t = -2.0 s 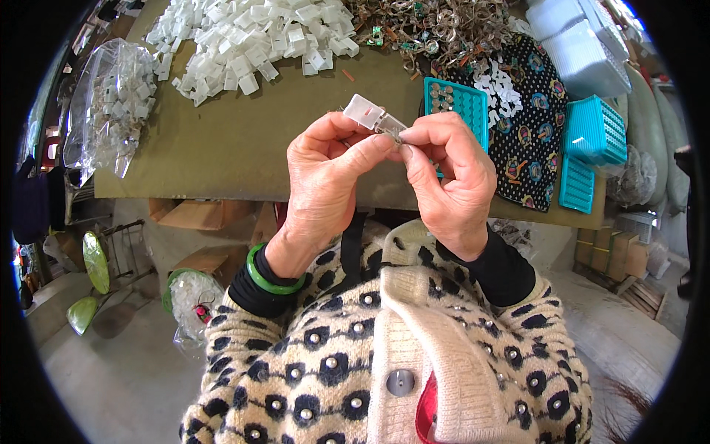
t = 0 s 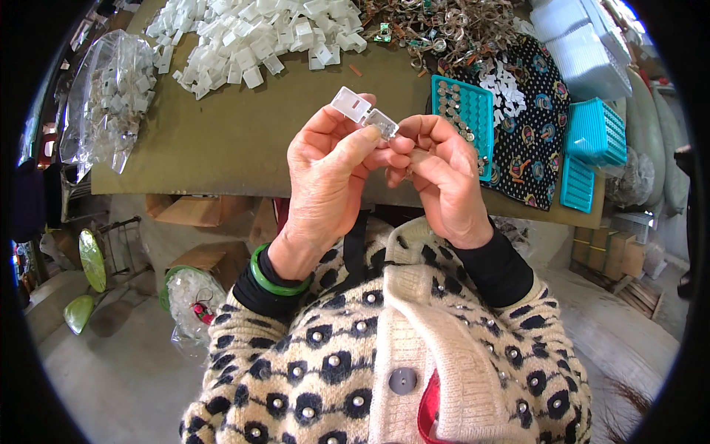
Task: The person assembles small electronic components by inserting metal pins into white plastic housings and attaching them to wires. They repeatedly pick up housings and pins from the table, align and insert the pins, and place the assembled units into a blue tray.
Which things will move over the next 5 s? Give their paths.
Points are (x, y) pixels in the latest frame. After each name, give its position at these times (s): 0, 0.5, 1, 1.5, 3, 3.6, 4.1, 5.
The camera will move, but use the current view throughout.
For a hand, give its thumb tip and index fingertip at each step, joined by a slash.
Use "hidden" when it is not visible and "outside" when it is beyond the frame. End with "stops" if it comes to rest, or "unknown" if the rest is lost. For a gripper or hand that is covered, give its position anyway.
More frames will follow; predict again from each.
white hinged plastic housing: (365, 113) (392, 138) (403, 161) (421, 152) (443, 143) (437, 143) (420, 141) (435, 131)
small circuit board with coiled wire: (406, 169) (404, 150) (398, 169) (416, 162) (437, 159) (431, 157) (419, 151) (429, 140)
silver button battery: hidden hidden (469, 135) (498, 146) (443, 157) hidden hidden (434, 150)
silver button battery: hidden hidden hidden hidden hidden hidden (454, 120) (438, 137)
left hand: (370, 132)/(373, 105) (394, 159)/(392, 140) (402, 179)/(411, 160) (419, 166)/(425, 148) (438, 170)/(436, 146) (433, 169)/(431, 145) (418, 154)/(417, 145) (417, 145)/(427, 130)
right hand: (409, 144)/(401, 128) (422, 149)/(423, 140) (469, 123)/(475, 125) (504, 142)/(498, 142) (452, 166)/(455, 150) (446, 164)/(448, 156) (467, 128)/(461, 112) (448, 139)/(449, 127)

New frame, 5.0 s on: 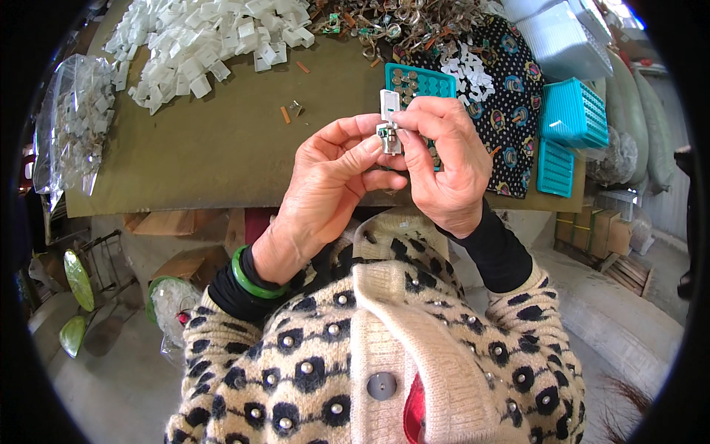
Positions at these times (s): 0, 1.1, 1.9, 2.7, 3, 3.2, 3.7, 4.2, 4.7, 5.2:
white hinged plastic housing: (390, 122) (354, 124) (373, 142) (373, 166) (360, 151) (365, 155) (372, 146) (379, 147) (382, 155) (373, 153)
small circuit board with coiled wire: (385, 132) (348, 138) (370, 141) hidden hidden hidden hidden hidden hidden hidden
silver button battery: (392, 143) (357, 148) (379, 153) hidden hidden hidden hidden hidden hidden hidden
silver button battery: (393, 129) (357, 136) (376, 142) hidden hidden hidden hidden hidden hidden hidden
small white plastic tab: hidden hidden hidden hidden (466, 88) (465, 93) (447, 119) (394, 137) (395, 148) (383, 146)
left hand: (372, 139)/(383, 122) (334, 144)/(347, 123) (358, 152)/(361, 132) (355, 147)/(364, 149) (341, 148)/(346, 134) (349, 150)/(352, 139) (352, 139)/(367, 125) (355, 136)/(374, 125) (367, 146)/(378, 132) (353, 140)/(369, 133)
right hand: (406, 130)/(403, 117) (402, 111)/(388, 71) (383, 122)/(381, 116) (363, 164)/(366, 135) (477, 96)/(473, 84) (470, 103)/(470, 91) (457, 118)/(453, 112) (396, 142)/(402, 136) (405, 149)/(408, 145) (395, 147)/(398, 144)

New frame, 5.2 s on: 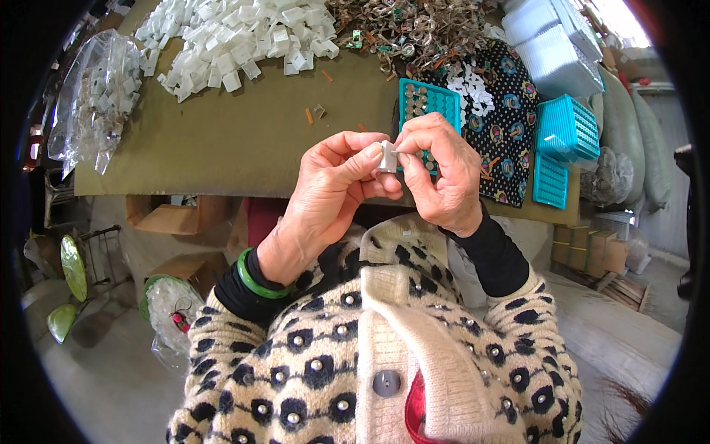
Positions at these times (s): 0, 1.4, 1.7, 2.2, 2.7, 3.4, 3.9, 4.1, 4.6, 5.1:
white hinged plastic housing: (387, 157) (362, 157) (352, 152) (333, 142) (273, 140) (309, 166) (322, 183) (315, 180) hidden hidden
small circuit board with coiled wire: hidden (401, 70) (384, 89) (356, 114) (305, 112) (337, 127) (348, 151) (339, 153) (396, 134) (364, 152)
loose coiled wire bundle: hidden (357, 84) (345, 66) (335, 79) (335, 70) (328, 68) stops
left hand: (370, 143)/(384, 139) (358, 140)/(366, 133) (352, 129)/(359, 122) (358, 128)/(354, 114) (301, 126)/(302, 112) (309, 131)/(322, 130) (322, 149)/(330, 163) (312, 145)/(323, 157) (167, 80)/(166, 76) (200, 85)/(195, 71)
right hand: (407, 154)/(410, 149) (408, 65)/(404, 70) (403, 85)/(397, 90) (377, 118)/(373, 118) (410, 128)/(395, 104) (346, 139)/(349, 128) (368, 152)/(365, 152) (366, 152)/(366, 143) (404, 140)/(403, 131) (376, 152)/(374, 148)

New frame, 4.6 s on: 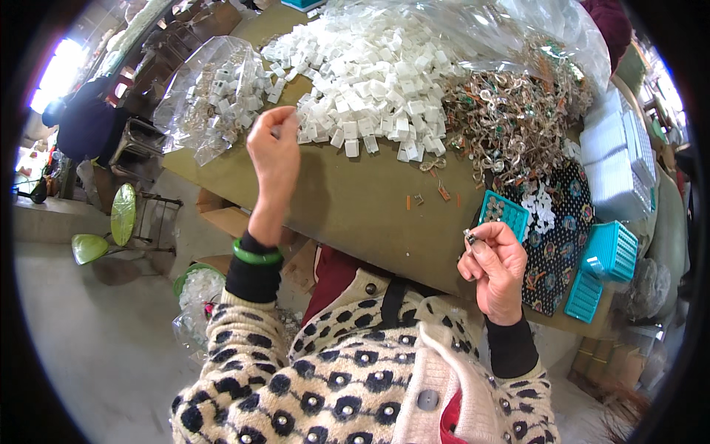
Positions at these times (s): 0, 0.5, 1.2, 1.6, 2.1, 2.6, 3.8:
small circuit board with coiled wire: (470, 238) (443, 245) (452, 210) (462, 207) (480, 199) (476, 211) (450, 233)
white hinged plastic housing: hidden (321, 124) (414, 203) (431, 224) (448, 232) (443, 219) (436, 220)
white hinged plastic housing: hidden hidden (393, 213) (404, 222) (411, 229) (422, 230) (407, 231)
left hand: (294, 117)/(292, 112) (318, 131)/(316, 116) (402, 192)/(412, 176) (423, 224)/(426, 206) (434, 238)/(438, 223) (434, 235)/(446, 216) (426, 238)/(435, 217)
right hand: (475, 244)/(476, 236) (452, 247)/(451, 244) (458, 219)/(456, 209) (471, 213)/(467, 206) (490, 206)/(486, 201) (482, 219)/(481, 211) (458, 238)/(461, 238)

